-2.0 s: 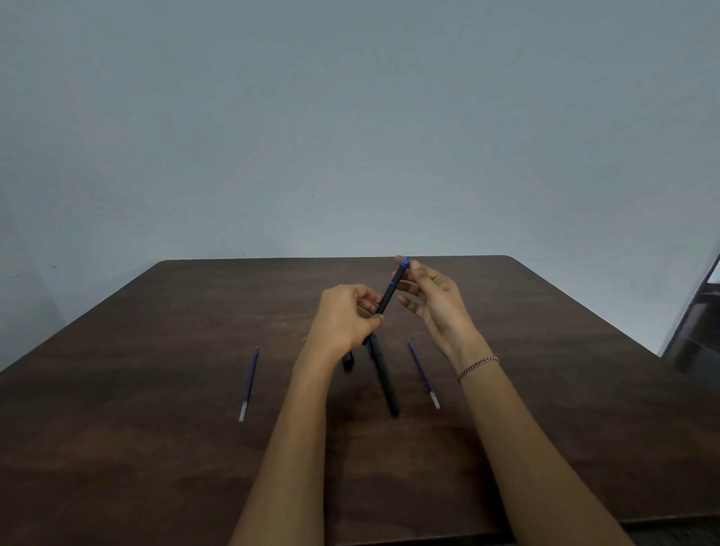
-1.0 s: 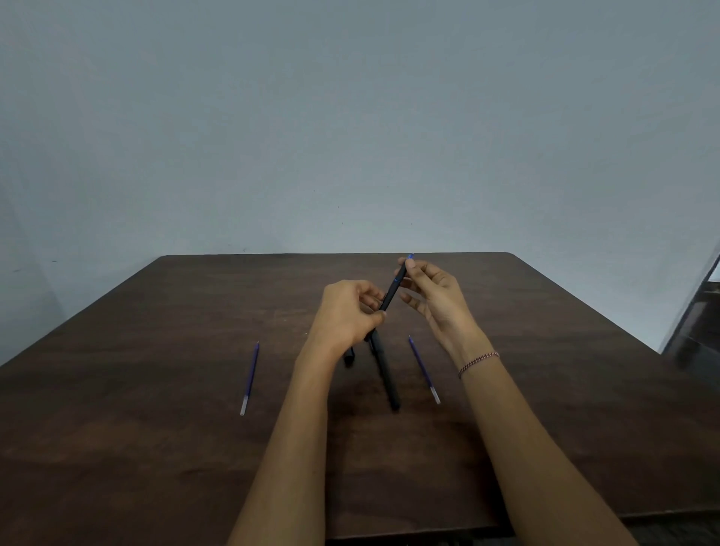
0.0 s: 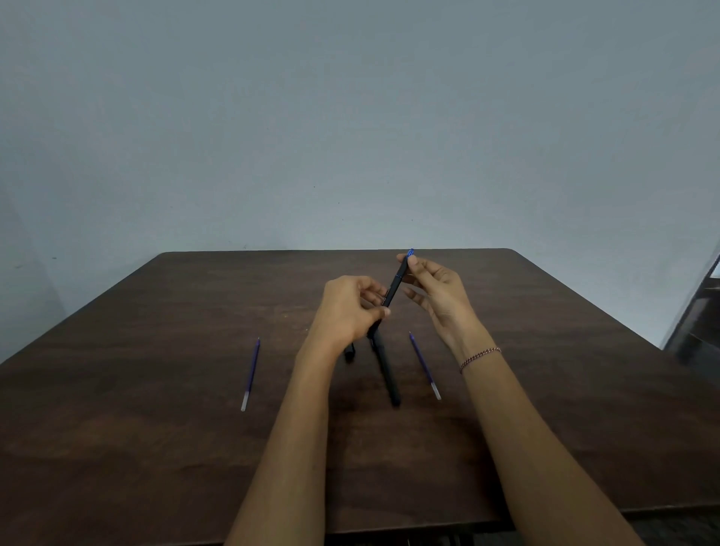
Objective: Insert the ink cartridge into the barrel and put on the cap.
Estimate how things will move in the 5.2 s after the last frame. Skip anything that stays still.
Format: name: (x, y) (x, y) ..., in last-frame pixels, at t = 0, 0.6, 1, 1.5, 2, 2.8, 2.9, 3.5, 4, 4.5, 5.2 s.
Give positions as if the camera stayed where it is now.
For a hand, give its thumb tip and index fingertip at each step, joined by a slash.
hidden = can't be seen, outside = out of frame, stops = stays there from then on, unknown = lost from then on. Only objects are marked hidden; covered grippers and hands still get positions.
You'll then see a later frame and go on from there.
black pen with blue tip: (390, 294) (366, 290) (334, 285) (334, 285) (325, 279) (378, 311) (378, 313) (378, 313) (380, 307) (373, 302) (373, 296)
black pen cap with blue clip: (350, 351) (350, 351) (350, 351) (349, 338) (347, 333) (416, 264) (420, 262) (413, 263) (403, 267) (387, 268) (385, 265)
left hand: (388, 310)/(385, 291) (372, 308)/(362, 296) (339, 297)/(327, 288) (338, 295)/(325, 285) (330, 288)/(316, 279) (382, 330)/(372, 316) (382, 333)/(372, 318) (384, 334)/(373, 319) (383, 329)/(372, 316) (382, 319)/(368, 307) (377, 311)/(365, 303)
right hand: (407, 256)/(397, 259) (401, 260)/(385, 260) (347, 321)/(342, 316) (324, 342)/(339, 337) (331, 343)/(338, 337) (420, 257)/(429, 251) (425, 256)/(434, 248) (419, 259)/(422, 250) (408, 265)/(409, 250) (369, 293)/(389, 249) (359, 299)/(393, 244)

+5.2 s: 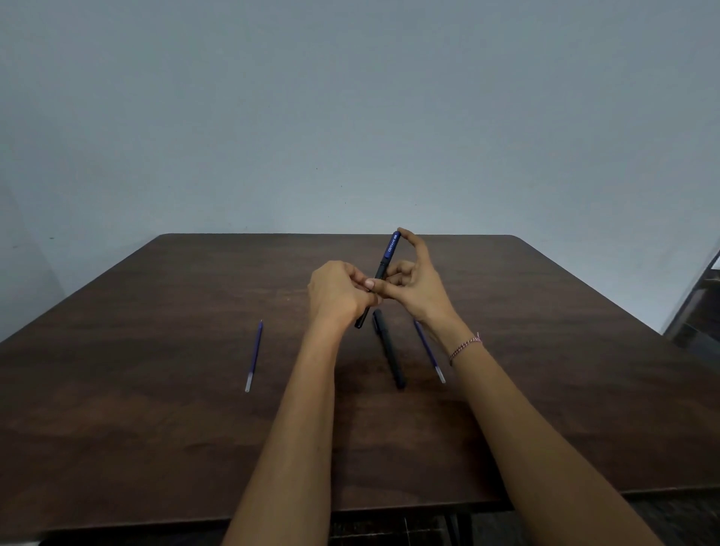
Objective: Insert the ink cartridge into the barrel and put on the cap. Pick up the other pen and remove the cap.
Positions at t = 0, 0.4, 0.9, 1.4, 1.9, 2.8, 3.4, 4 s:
black pen with blue tip: (378, 279) (382, 281) (386, 288) (407, 291) (475, 311) (533, 349) stops
black pen cap with blue clip: (391, 248) (399, 251) (403, 258) (418, 261) (466, 282) (510, 319) stops
left hand: (382, 295)/(370, 287) (387, 295)/(377, 289) (392, 301)/(380, 295) (410, 297)/(403, 295) (481, 314)/(469, 316) (543, 351)/(523, 344) (525, 328)/(505, 328) (393, 315)/(369, 302)
right hand: (364, 283)/(399, 228) (371, 282)/(403, 239) (378, 286)/(407, 246) (405, 272)/(419, 251) (458, 295)/(458, 273) (514, 335)/(505, 314) (503, 298)/(512, 289) (378, 285)/(380, 281)

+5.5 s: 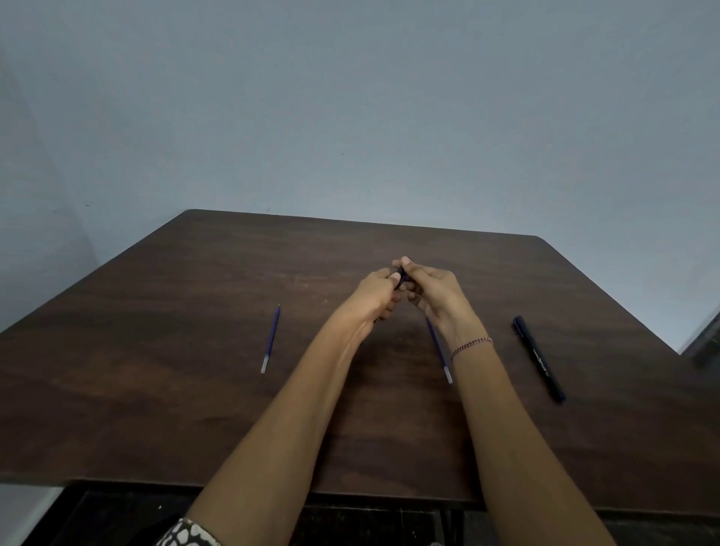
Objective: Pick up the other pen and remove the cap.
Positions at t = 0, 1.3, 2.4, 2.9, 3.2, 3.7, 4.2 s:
black pen barrel: (399, 281) (386, 316) (396, 313) stops
black pen cap with blue clip: (403, 276) (357, 267) (366, 318) stops
black and blue pen tip section: hidden (381, 268) (397, 269) stops
blue ink cartridge: (439, 350) (439, 350) (439, 350) (439, 350) (439, 347) (433, 318) (438, 336)
left hand: (394, 274)/(402, 285) (358, 276)/(348, 278) (406, 305)/(394, 288) stops
right hand: (399, 261)/(391, 267) (375, 286)/(379, 294) (389, 284)/(396, 287) (417, 320)/(452, 317) (418, 315)/(442, 318) (426, 286)/(428, 293) (417, 309)/(428, 309)

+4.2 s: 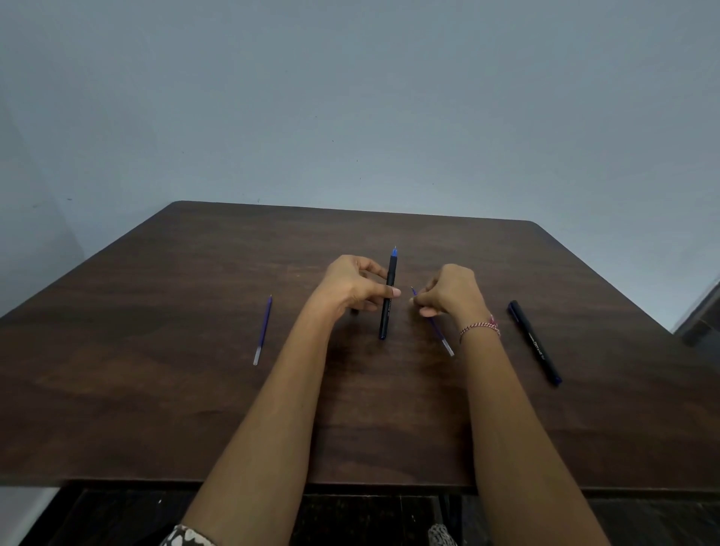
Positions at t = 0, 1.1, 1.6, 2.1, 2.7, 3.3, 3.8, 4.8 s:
black pen barrel: (387, 303) (395, 283) (380, 291) (379, 289) (380, 290) (379, 291) (377, 289) (370, 305)
black and blue pen tip section: (394, 259) (401, 237) (374, 234) (375, 233) (372, 234) (368, 236) (376, 232) (348, 225)
left hand: (400, 293)/(390, 276) (382, 248)/(382, 243) (377, 240)/(380, 241) (374, 239)/(385, 231) (372, 240)/(376, 228) (376, 243)/(367, 232) (377, 239)/(382, 236) (355, 229)/(345, 230)
right hand: (412, 297)/(423, 296) (390, 257)/(390, 273) (371, 265)/(366, 268) (364, 262)/(372, 266) (362, 265)/(369, 256) (361, 260)/(369, 256) (366, 256)/(370, 259) (353, 270)/(359, 270)

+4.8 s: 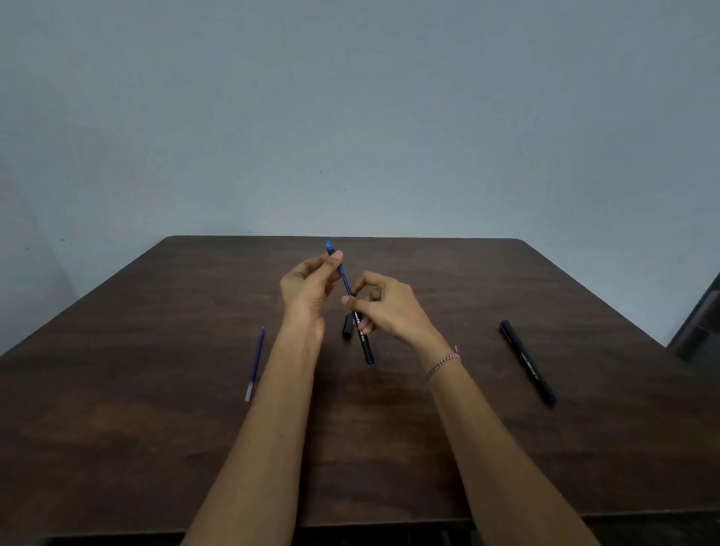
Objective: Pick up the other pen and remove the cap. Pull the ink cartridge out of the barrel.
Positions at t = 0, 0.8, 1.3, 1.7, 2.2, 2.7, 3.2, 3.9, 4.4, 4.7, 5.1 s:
black pen barrel: (361, 332) (373, 304) (374, 300) (370, 289) (366, 297) (372, 302) (362, 318) (358, 328) (360, 323) (361, 323) (379, 295)
black and blue pen tip section: (334, 256) (337, 307) (338, 327) stops
blue ink cartridge: (347, 286) (370, 258) (376, 254) (380, 243) (375, 260) (368, 263) (343, 266) (255, 288) (244, 355) (244, 359) hidden
left hand: (343, 258)/(333, 259) (345, 304)/(336, 288) (345, 312)/(338, 308) (341, 304)/(332, 307) (333, 281)/(320, 287) (369, 269)/(365, 269) (339, 254)/(336, 256) (251, 268)/(245, 274) (248, 333)/(242, 339) (250, 327)/(239, 342) (362, 299)/(351, 287)
right hand: (343, 297)/(349, 297) (358, 278)/(370, 271) (362, 273)/(374, 263) (359, 271)/(377, 252) (351, 289)/(373, 274) (353, 287)/(372, 278) (339, 306)/(355, 293) (334, 317)/(348, 306) (339, 309)/(353, 300) (341, 307)/(354, 299) (369, 276)/(383, 273)

